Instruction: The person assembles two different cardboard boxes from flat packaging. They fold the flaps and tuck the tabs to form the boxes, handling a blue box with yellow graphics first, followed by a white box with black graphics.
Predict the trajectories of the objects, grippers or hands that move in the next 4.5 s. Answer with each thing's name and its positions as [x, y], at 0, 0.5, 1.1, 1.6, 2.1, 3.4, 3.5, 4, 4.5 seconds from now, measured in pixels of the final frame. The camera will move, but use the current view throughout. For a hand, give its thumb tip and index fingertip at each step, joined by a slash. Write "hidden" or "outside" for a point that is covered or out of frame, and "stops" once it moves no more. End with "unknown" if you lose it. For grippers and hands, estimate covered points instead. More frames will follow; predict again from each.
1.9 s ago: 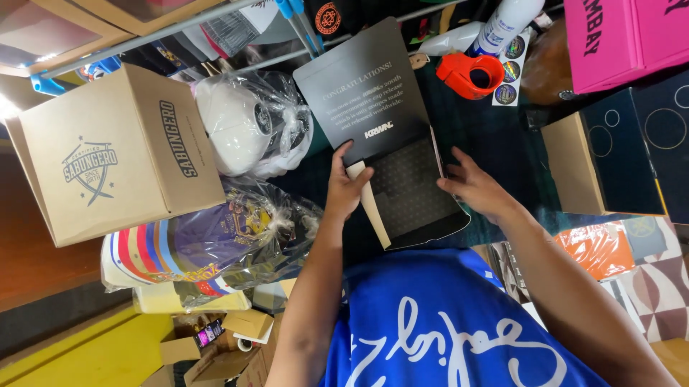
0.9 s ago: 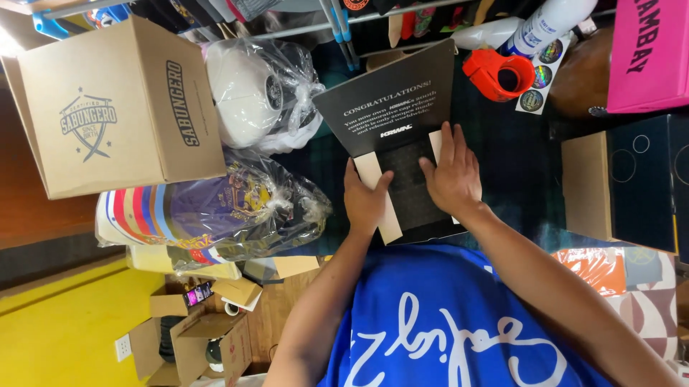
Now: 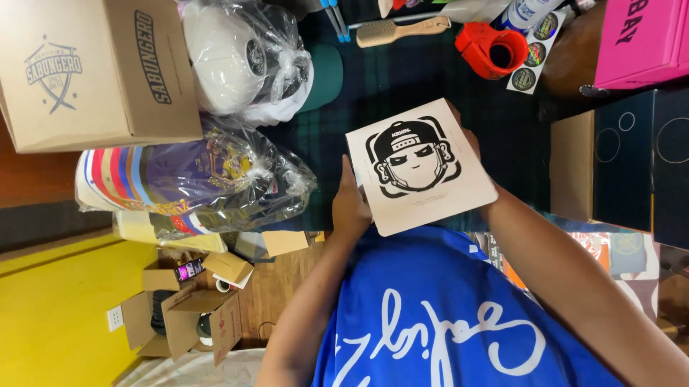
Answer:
white cardboard box with black face graphic: [415, 169] [400, 169] [402, 166] [400, 162] [399, 165] [397, 160] [398, 158] [399, 161] [397, 154]
left hand: [383, 193]/[340, 154] [348, 206]/[328, 181] [379, 227]/[359, 191] [374, 215]/[371, 202] [369, 220]/[371, 207] [387, 211]/[382, 195] [385, 211]/[385, 197] [394, 215]/[382, 200] [399, 209]/[374, 196]
right hand: [437, 138]/[446, 104] [464, 173]/[465, 149] [451, 213]/[442, 178] [450, 203]/[443, 192] [457, 208]/[441, 198] [451, 206]/[453, 200] [450, 204]/[458, 199] [450, 212]/[453, 214] [447, 203]/[452, 201]

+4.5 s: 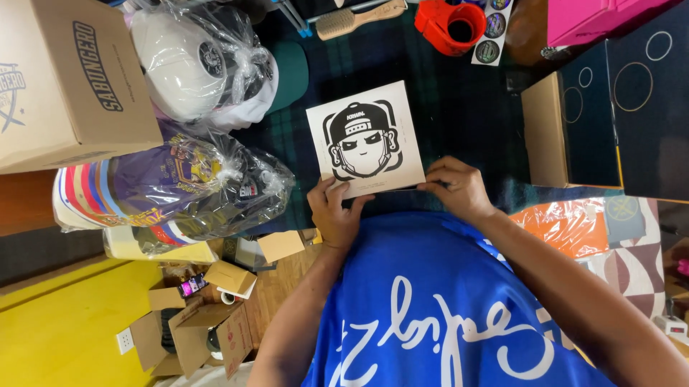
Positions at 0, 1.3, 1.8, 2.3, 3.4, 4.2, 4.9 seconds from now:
white cardboard box with black face graphic: [364, 142] [355, 167] [353, 171] [351, 172] [357, 179] [349, 173] [354, 164]
left hand: [373, 197]/[346, 187] [408, 138]/[399, 117] [399, 147]/[399, 125] [396, 150]/[397, 128] [402, 133]/[408, 121] [325, 171]/[292, 155] [363, 184]/[330, 159]
right hand: [419, 185]/[424, 183] [404, 127]/[397, 117] [405, 137]/[398, 123] [400, 134]/[399, 121] [397, 135]/[398, 124] [391, 163]/[393, 155] [379, 155]/[387, 109]

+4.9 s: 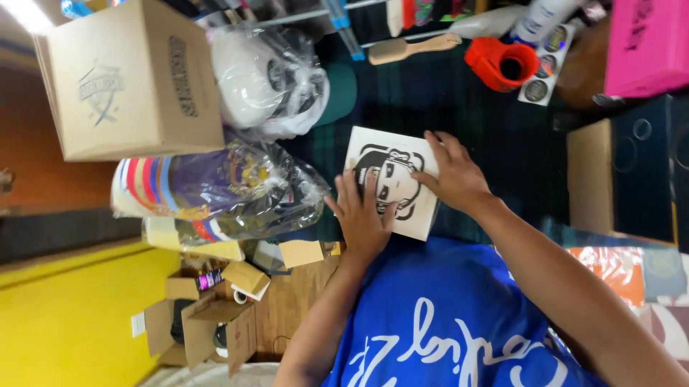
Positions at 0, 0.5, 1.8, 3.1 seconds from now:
white cardboard box with black face graphic: [392, 183] [405, 179] outside [276, 278]
left hand: [399, 204]/[370, 176] [385, 208]/[356, 197] [39, 312]/[43, 269] [262, 295]/[276, 307]
right hand: [417, 177]/[430, 133] [442, 182]/[463, 153] [350, 206]/[346, 194] [296, 290]/[298, 271]

